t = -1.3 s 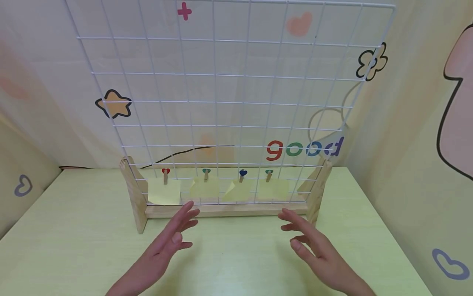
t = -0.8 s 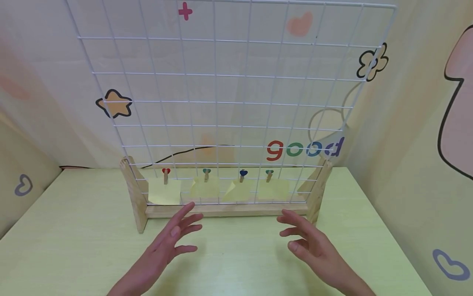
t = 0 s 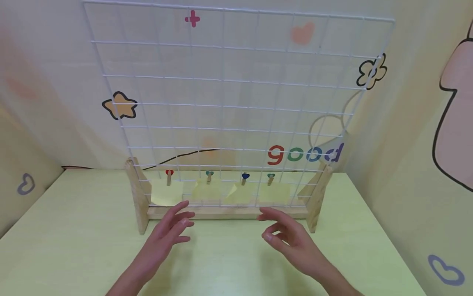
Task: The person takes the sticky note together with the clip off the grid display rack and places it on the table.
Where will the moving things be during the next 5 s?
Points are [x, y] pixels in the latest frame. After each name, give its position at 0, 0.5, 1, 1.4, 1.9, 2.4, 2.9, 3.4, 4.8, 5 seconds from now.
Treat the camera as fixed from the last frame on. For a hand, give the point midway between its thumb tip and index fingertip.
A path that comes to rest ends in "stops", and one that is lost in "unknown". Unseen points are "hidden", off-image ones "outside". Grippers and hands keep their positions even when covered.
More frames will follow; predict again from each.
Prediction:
yellow sticky note: [208, 192] [208, 192] [208, 192] [208, 192] [208, 192] [208, 192] [204, 192] [204, 193] [210, 205] [209, 211]
wooden clip with green heart: [209, 176] [209, 176] [209, 176] [209, 176] [209, 176] [209, 175] [209, 175] [209, 174] [234, 182] [238, 188]
left hand: [195, 206] [196, 201] [198, 197] [199, 194] [200, 192] [200, 194] [200, 195] [199, 196] [198, 210] [197, 215]
right hand: [263, 216] [238, 203] [223, 186] [212, 178] [209, 173] [211, 171] [211, 174] [210, 171] [233, 182] [237, 186]

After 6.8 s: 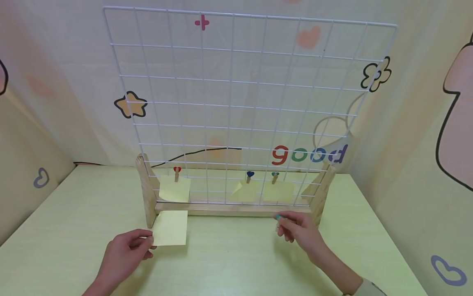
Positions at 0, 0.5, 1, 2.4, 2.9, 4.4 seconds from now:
yellow sticky note: [171, 228] [155, 237] [151, 243] [159, 247] stops
wooden clip with green heart: [279, 219] [292, 224] [299, 234] [299, 245] stops
left hand: [162, 231] [147, 239] [143, 243] [144, 241] [158, 226] [179, 193]
right hand: [276, 213] [290, 219] [295, 227] [297, 227] [281, 215] [187, 180]

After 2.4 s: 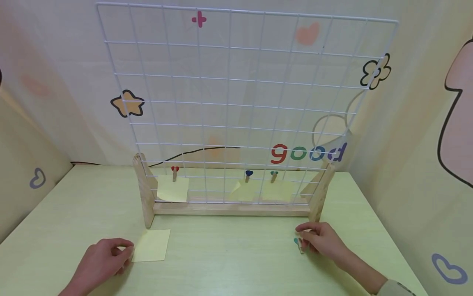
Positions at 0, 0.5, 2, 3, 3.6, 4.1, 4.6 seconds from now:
left hand: [143, 242] [156, 226] [178, 193] stops
right hand: [296, 226] [280, 214] [185, 180] [180, 168] stops

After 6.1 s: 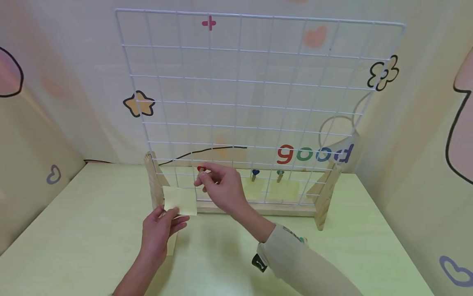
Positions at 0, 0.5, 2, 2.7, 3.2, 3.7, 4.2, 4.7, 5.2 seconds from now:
yellow sticky note: [180, 201] [188, 210] [202, 221] [210, 224] [212, 227] [215, 228] [213, 229] [214, 233] [218, 236]
wooden clip with red heart: [202, 171] [221, 181] [272, 224] [279, 240] [282, 242] [286, 243] [288, 243] stops
left hand: [184, 203] [186, 213] [189, 228] [196, 232] [198, 236] [200, 239] [199, 244] [199, 248] [199, 248]
right hand: [203, 169] [221, 180] [270, 219] [277, 233] [280, 236] [285, 236] stops

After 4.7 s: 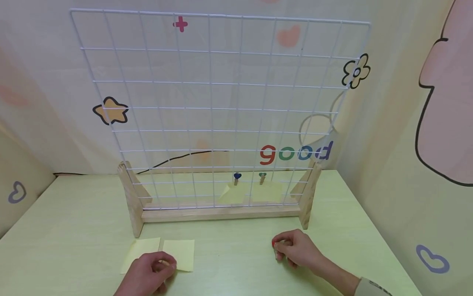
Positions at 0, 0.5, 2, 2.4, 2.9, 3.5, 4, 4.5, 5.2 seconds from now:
left hand: [183, 259] [183, 260] [209, 224] [213, 213] [223, 203] [229, 195] stops
right hand: [272, 239] [272, 238] [254, 205] [250, 196] [245, 182] [239, 173] stops

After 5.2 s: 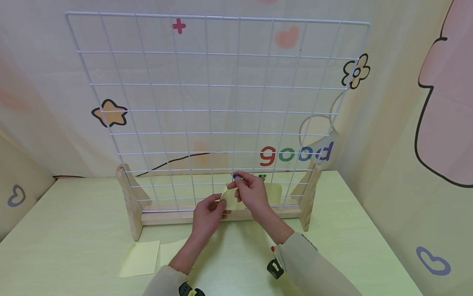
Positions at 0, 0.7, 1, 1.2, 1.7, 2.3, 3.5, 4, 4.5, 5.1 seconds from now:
yellow sticky note: [232, 199] [232, 199] [232, 199] [232, 200] [232, 205] [228, 218] [223, 242] [221, 249] [221, 253] [222, 254]
wooden clip with blue heart: [236, 177] [238, 175] [237, 174] [238, 174] [243, 179] [249, 192] [255, 225] [255, 238] [256, 245] [260, 245]
left hand: [228, 194] [228, 194] [226, 196] [226, 196] [226, 202] [222, 213] [215, 231] [217, 237] [217, 244] [216, 249]
right hand: [236, 174] [237, 172] [237, 172] [238, 172] [243, 176] [249, 189] [254, 219] [254, 232] [255, 238] [258, 239]

